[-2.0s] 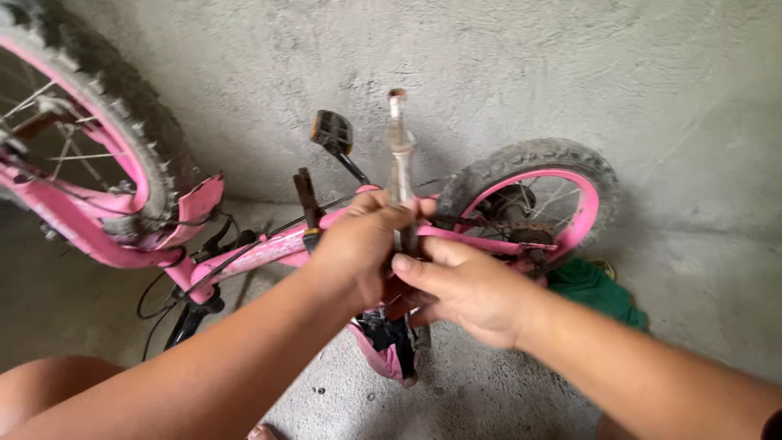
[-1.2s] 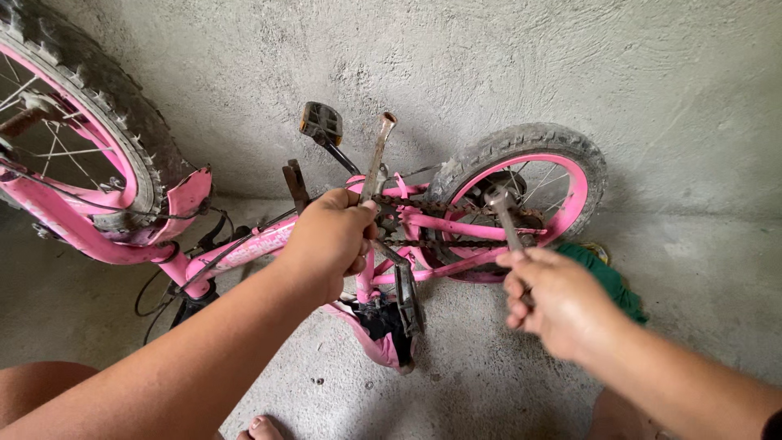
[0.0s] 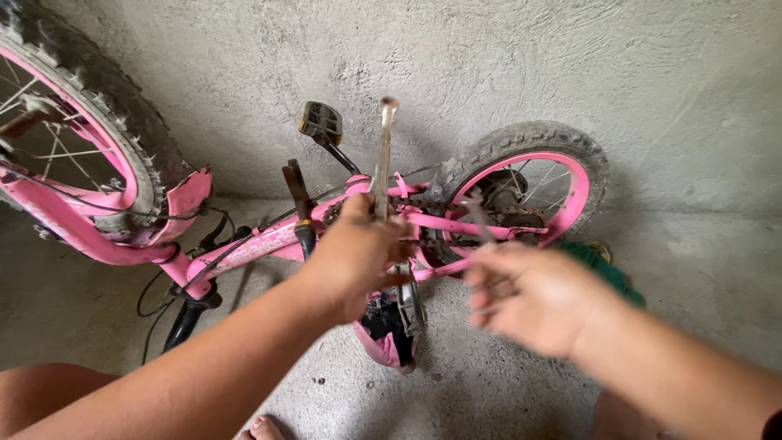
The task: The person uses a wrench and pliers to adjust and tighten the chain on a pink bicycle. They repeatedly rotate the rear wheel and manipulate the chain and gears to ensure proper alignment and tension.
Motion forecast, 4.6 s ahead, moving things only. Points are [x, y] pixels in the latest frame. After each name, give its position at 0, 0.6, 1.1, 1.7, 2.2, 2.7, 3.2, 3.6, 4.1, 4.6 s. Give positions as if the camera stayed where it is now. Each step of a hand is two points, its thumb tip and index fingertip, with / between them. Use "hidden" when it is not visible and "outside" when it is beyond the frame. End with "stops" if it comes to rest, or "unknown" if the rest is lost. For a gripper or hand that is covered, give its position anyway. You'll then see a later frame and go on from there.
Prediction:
silver open-ended combination wrench: [486, 237] [355, 206] [360, 215] [345, 217] [317, 237] [328, 230] [342, 230] [345, 234] stops
long offset ring wrench: [382, 187] [335, 180] [339, 194] [340, 187] [301, 198] [309, 198] [325, 196] [329, 198] stops
left hand: [401, 217]/[392, 212] [357, 184]/[353, 180] [356, 200]/[357, 196] [346, 202]/[343, 193] [307, 221]/[329, 221] [318, 213]/[331, 208] [334, 213]/[341, 206] [342, 216]/[351, 203] stops
right hand: [486, 251]/[481, 260] [491, 189]/[492, 195] [492, 187]/[489, 196] [501, 177]/[489, 188] [500, 176]/[491, 188] [509, 176]/[504, 182] [550, 187]/[544, 184] [548, 178]/[539, 179] [546, 177]/[548, 183] [547, 173]/[551, 182]

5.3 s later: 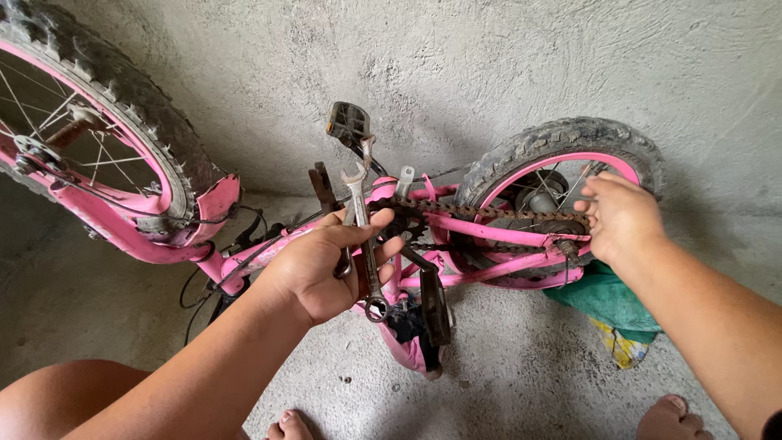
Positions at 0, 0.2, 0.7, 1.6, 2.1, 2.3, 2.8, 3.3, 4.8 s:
right hand: [588, 178]/[587, 176] [586, 181]/[588, 177] [583, 176]/[591, 175] [590, 183]/[594, 178] [589, 182]/[597, 179] [587, 183]/[591, 176] [588, 184]/[594, 179] [588, 182]/[596, 176] [659, 141]/[642, 117]

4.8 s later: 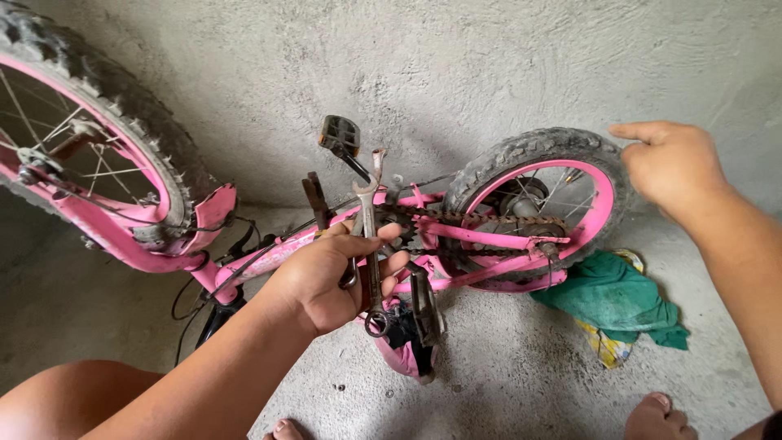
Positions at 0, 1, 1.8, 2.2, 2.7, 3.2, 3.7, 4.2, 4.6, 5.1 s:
silver open-ended combination wrench: [370, 254] [391, 236] [654, 175] [642, 176] [478, 216] [393, 212] [350, 234] [349, 250] stops
long offset ring wrench: [359, 220] [379, 211] [425, 230] [423, 231] [413, 215] [390, 197] [341, 227] [342, 238] stops
left hand: [374, 239]/[368, 227] [392, 237]/[399, 217] [427, 241]/[426, 261] [418, 239]/[423, 255] [423, 234]/[429, 233] [400, 212]/[408, 219] [354, 237]/[358, 242] [353, 250]/[355, 254] stops
right hand: [634, 155]/[617, 133] [397, 302]/[400, 301] [646, 191]/[644, 219] [641, 200]/[631, 210] [483, 229]/[486, 255] [438, 240]/[439, 257] [559, 193]/[561, 200] [550, 200]/[556, 209] [556, 200]/[555, 205] [562, 202]/[564, 212]

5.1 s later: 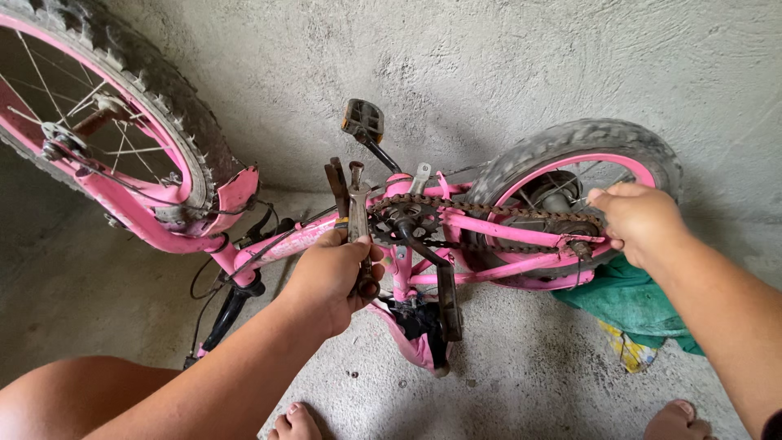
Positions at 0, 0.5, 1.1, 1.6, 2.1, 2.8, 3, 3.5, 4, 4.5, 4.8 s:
right hand: [591, 195]/[593, 206] [602, 200]/[605, 217] [628, 209]/[629, 211] [616, 269]/[612, 237] [626, 224]/[622, 193] [589, 194]/[590, 179] [602, 185]/[594, 170] [606, 202]/[604, 186] [587, 193]/[600, 186] [593, 179]/[590, 192] [589, 186]/[593, 178]

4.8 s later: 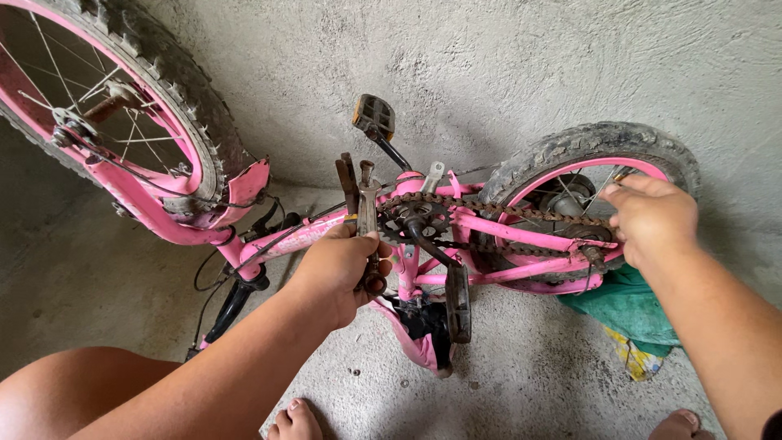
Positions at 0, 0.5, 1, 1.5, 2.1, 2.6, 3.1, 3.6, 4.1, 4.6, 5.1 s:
silver open-ended combination wrench: [370, 232] [371, 232] [371, 233] [369, 233] [371, 220] [403, 231] [400, 228] [377, 217] [363, 217] [381, 222] [376, 223]
long offset ring wrench: [364, 224] [365, 223] [365, 223] [364, 223] [364, 207] [402, 220] [401, 214] [365, 198] [365, 199] [423, 223] [423, 229]
left hand: [374, 234]/[378, 237] [375, 234]/[377, 236] [375, 234]/[377, 235] [374, 234]/[378, 237] [376, 226]/[379, 226] [402, 248]/[401, 240] [404, 239]/[403, 233] [379, 223]/[372, 214] [370, 229]/[361, 218] [410, 255]/[401, 235] [419, 259]/[405, 242]
right hand: [606, 190]/[609, 182] [607, 186]/[616, 177] [608, 186]/[615, 180] [608, 185]/[616, 178] [618, 176]/[622, 175] [609, 185]/[612, 179] [614, 182]/[617, 179] [612, 181]/[618, 177] [613, 179]/[620, 176] [612, 175]/[616, 174] [620, 172]/[619, 174]

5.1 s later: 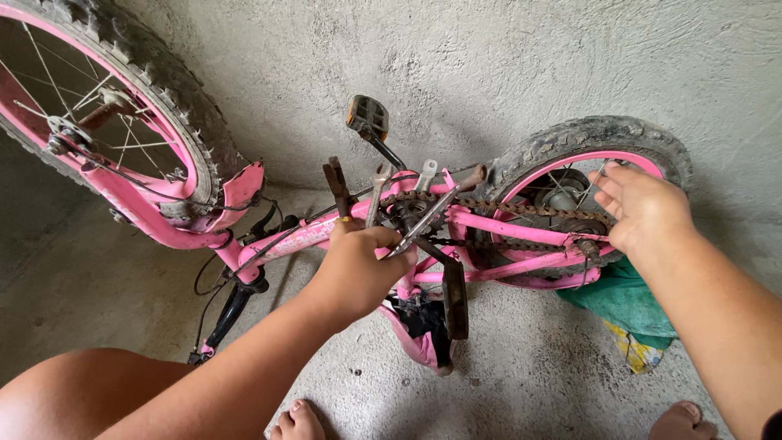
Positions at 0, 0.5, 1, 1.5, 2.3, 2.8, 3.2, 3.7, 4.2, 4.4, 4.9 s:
silver open-ended combination wrench: [370, 224] [393, 220] [390, 224] [391, 224] [389, 225] [391, 224] [393, 224] [418, 220] [458, 228] [448, 239] [413, 229]
long offset ring wrench: [417, 229] [395, 190] [375, 202] [375, 201] [376, 200] [377, 201] [380, 201] [449, 204] [504, 225] [535, 228] [513, 240]
left hand: [413, 258]/[400, 242] [390, 214]/[397, 223] [372, 207]/[385, 216] [375, 209]/[383, 218] [378, 209]/[384, 219] [379, 210]/[387, 219] [381, 211]/[390, 224] [439, 234]/[440, 245] [475, 279]/[470, 258] [472, 284]/[463, 260] [416, 254]/[406, 228]
right hand: [613, 168]/[612, 170] [606, 170]/[610, 168] [603, 173]/[609, 174] [607, 171]/[608, 176] [603, 169]/[604, 179] [603, 169]/[601, 175] [605, 170]/[604, 175] [463, 219]/[454, 226] [479, 243]/[462, 251] [514, 236]/[504, 247] [520, 275]/[524, 272]

